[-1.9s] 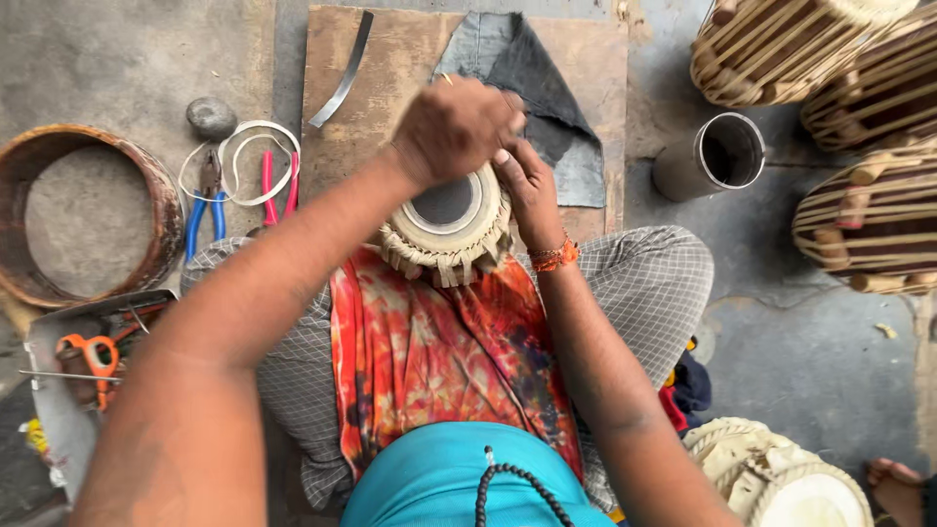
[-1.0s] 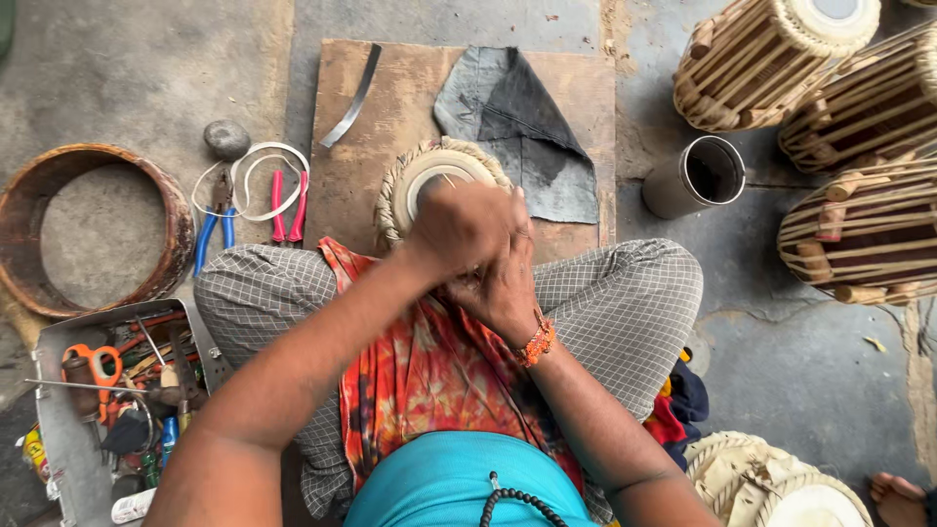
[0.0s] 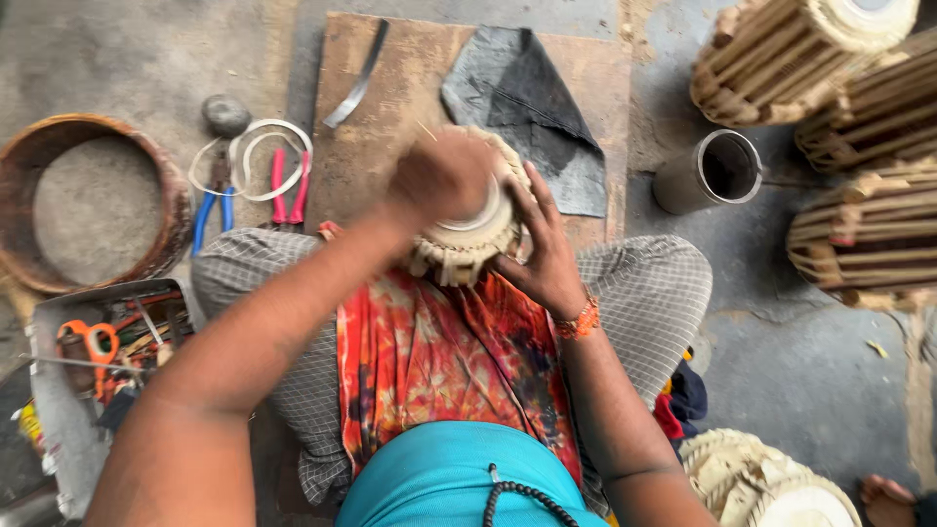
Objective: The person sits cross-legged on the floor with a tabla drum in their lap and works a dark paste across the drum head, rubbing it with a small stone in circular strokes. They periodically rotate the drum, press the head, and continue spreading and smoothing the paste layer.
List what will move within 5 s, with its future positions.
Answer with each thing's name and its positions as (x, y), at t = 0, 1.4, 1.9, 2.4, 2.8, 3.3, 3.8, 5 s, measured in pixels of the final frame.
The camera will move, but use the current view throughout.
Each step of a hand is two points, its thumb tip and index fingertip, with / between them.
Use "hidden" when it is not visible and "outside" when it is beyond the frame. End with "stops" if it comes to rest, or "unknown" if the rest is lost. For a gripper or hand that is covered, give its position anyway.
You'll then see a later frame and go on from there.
left hand: (495, 174)/(498, 170) (508, 147)/(493, 153) (528, 201)/(515, 199) (534, 221)/(513, 220) (487, 170)/(478, 173) (501, 177)/(493, 179) (501, 188)/(498, 186) (484, 152)/(487, 151)

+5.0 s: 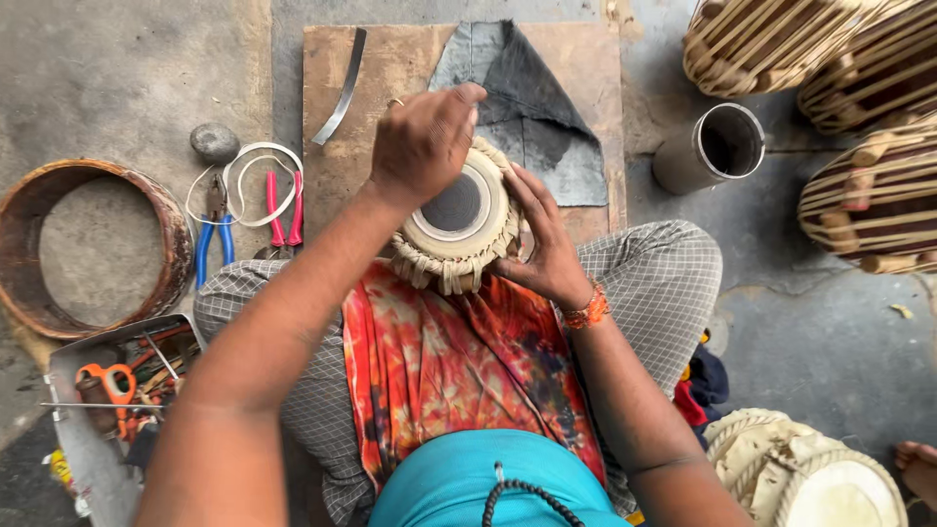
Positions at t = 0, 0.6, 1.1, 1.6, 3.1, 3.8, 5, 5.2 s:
small tabla drum with braided rim: (454, 215) (458, 212) (457, 214) (450, 207) (452, 209) (457, 204) (474, 198) (472, 197)
left hand: (475, 154)/(478, 153) (491, 190)/(494, 183) (474, 160)/(464, 153) (500, 194)/(495, 190) (507, 177)/(514, 173) (528, 168)/(523, 154) (421, 141)/(415, 157) (412, 146)/(402, 163)
right hand: (490, 263)/(507, 176) (491, 266)/(512, 174) (493, 261)/(511, 173) (494, 266)/(511, 175) (494, 262)/(512, 180) (498, 255)/(515, 175) (474, 264)/(484, 201) (466, 255)/(477, 180)

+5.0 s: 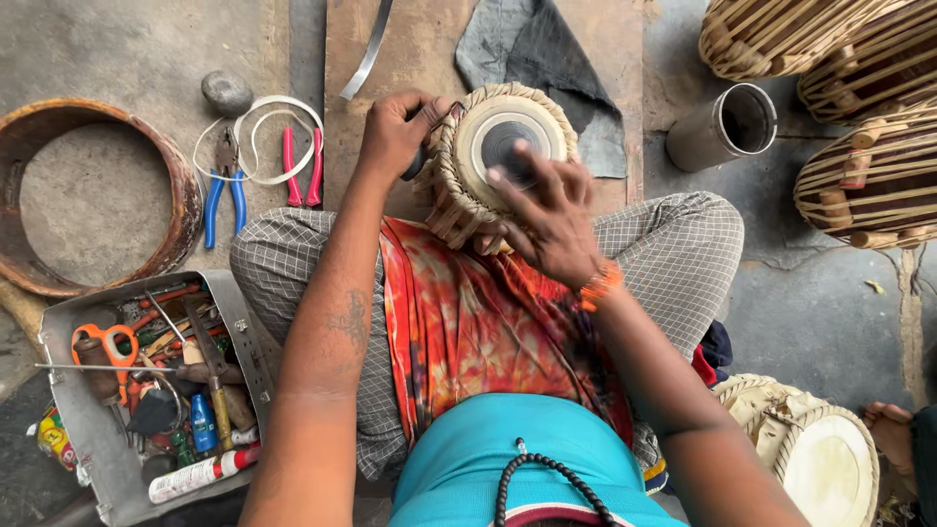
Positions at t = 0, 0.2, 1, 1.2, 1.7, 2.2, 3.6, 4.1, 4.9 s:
smooth black rubbing stone: (414, 162) (407, 172) (398, 184) (396, 188) (391, 197) (564, 289) hidden hidden (510, 100)
left hand: (447, 104)/(437, 121) (439, 107)/(424, 127) (449, 182)/(426, 176) (447, 180)/(424, 173) (413, 131)/(408, 149) (517, 232)/(478, 147) outside/(541, 516) (208, 385)/(395, 293) (494, 99)/(513, 89)
right hand: (509, 225)/(522, 162) (506, 213)/(521, 138) (523, 179)/(539, 117) (551, 181)/(572, 117) (509, 244)/(532, 173) (571, 253)/(544, 250) (489, 111)/(487, 99) (469, 107)/(466, 100) (465, 131)/(494, 123)

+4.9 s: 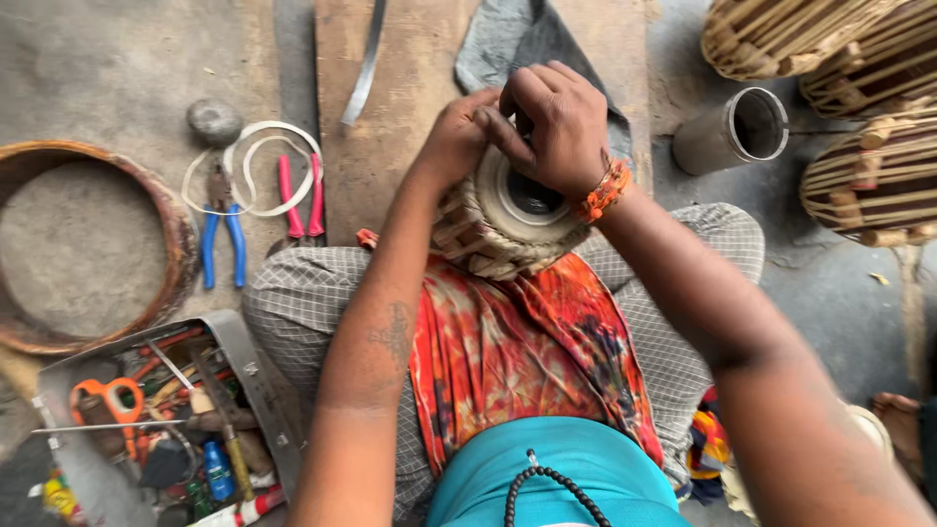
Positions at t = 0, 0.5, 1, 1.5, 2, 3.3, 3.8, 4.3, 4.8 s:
left hand: (501, 115)/(519, 103) (496, 107)/(499, 114) (489, 118)/(493, 88) (481, 113)/(490, 98) (485, 113)/(471, 121) (488, 113)/(465, 127) (486, 120)/(491, 113) stops
right hand: (478, 157)/(508, 147) (468, 209)/(485, 193) (493, 152)/(506, 143) (472, 165)/(492, 149) (465, 226)/(497, 212) (490, 159)/(506, 140) (480, 218)/(479, 192) (472, 163)/(509, 156) (468, 179)/(489, 160)

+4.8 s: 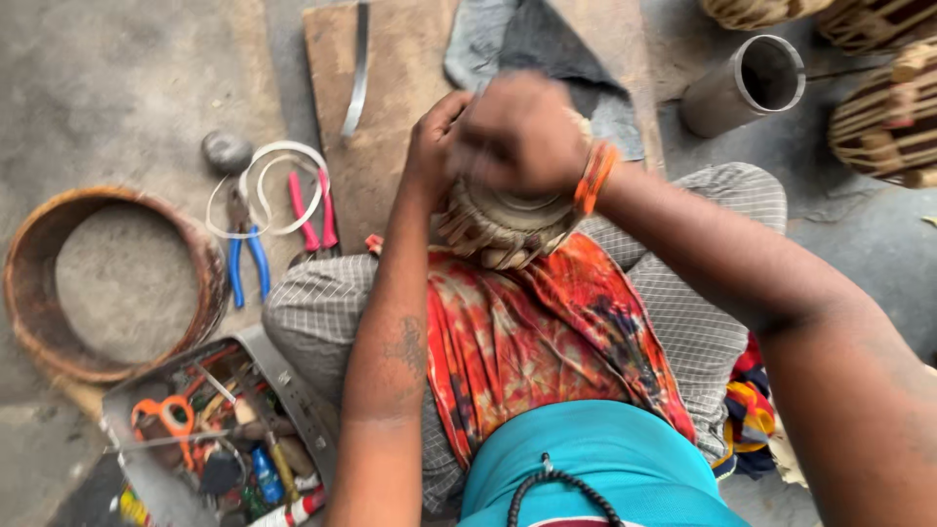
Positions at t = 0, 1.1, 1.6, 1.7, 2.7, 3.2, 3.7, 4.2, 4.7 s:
left hand: (478, 112)/(485, 105) (473, 109)/(476, 100) (474, 101)/(476, 104) (470, 100)/(475, 94) (469, 103)/(470, 101) (469, 103)/(470, 100) (467, 103)/(470, 107) (468, 103)/(468, 115) (467, 104)/(466, 118)
right hand: (463, 173)/(482, 152) (446, 172)/(473, 152) (446, 201)/(461, 178) (443, 180)/(466, 158) (446, 199)/(470, 172) (442, 166)/(464, 145) (447, 153)/(479, 138) (460, 215)/(477, 190) (476, 195)/(501, 176)

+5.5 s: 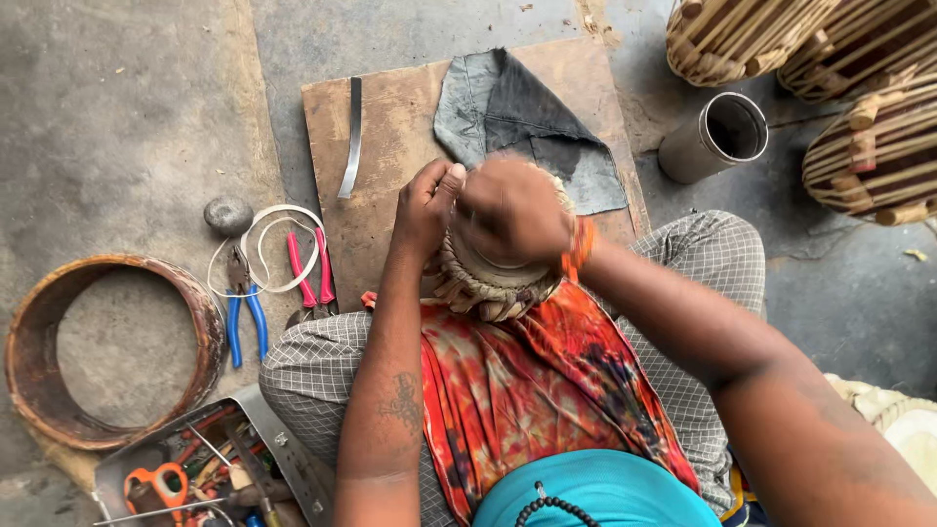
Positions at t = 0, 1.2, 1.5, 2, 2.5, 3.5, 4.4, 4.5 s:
right hand: (460, 230)/(478, 215) (432, 227)/(449, 205) (431, 235)/(447, 210) (430, 233)/(451, 205) (442, 275)/(455, 244) (430, 224)/(454, 200) (459, 264)/(471, 238) (461, 271)/(493, 244)

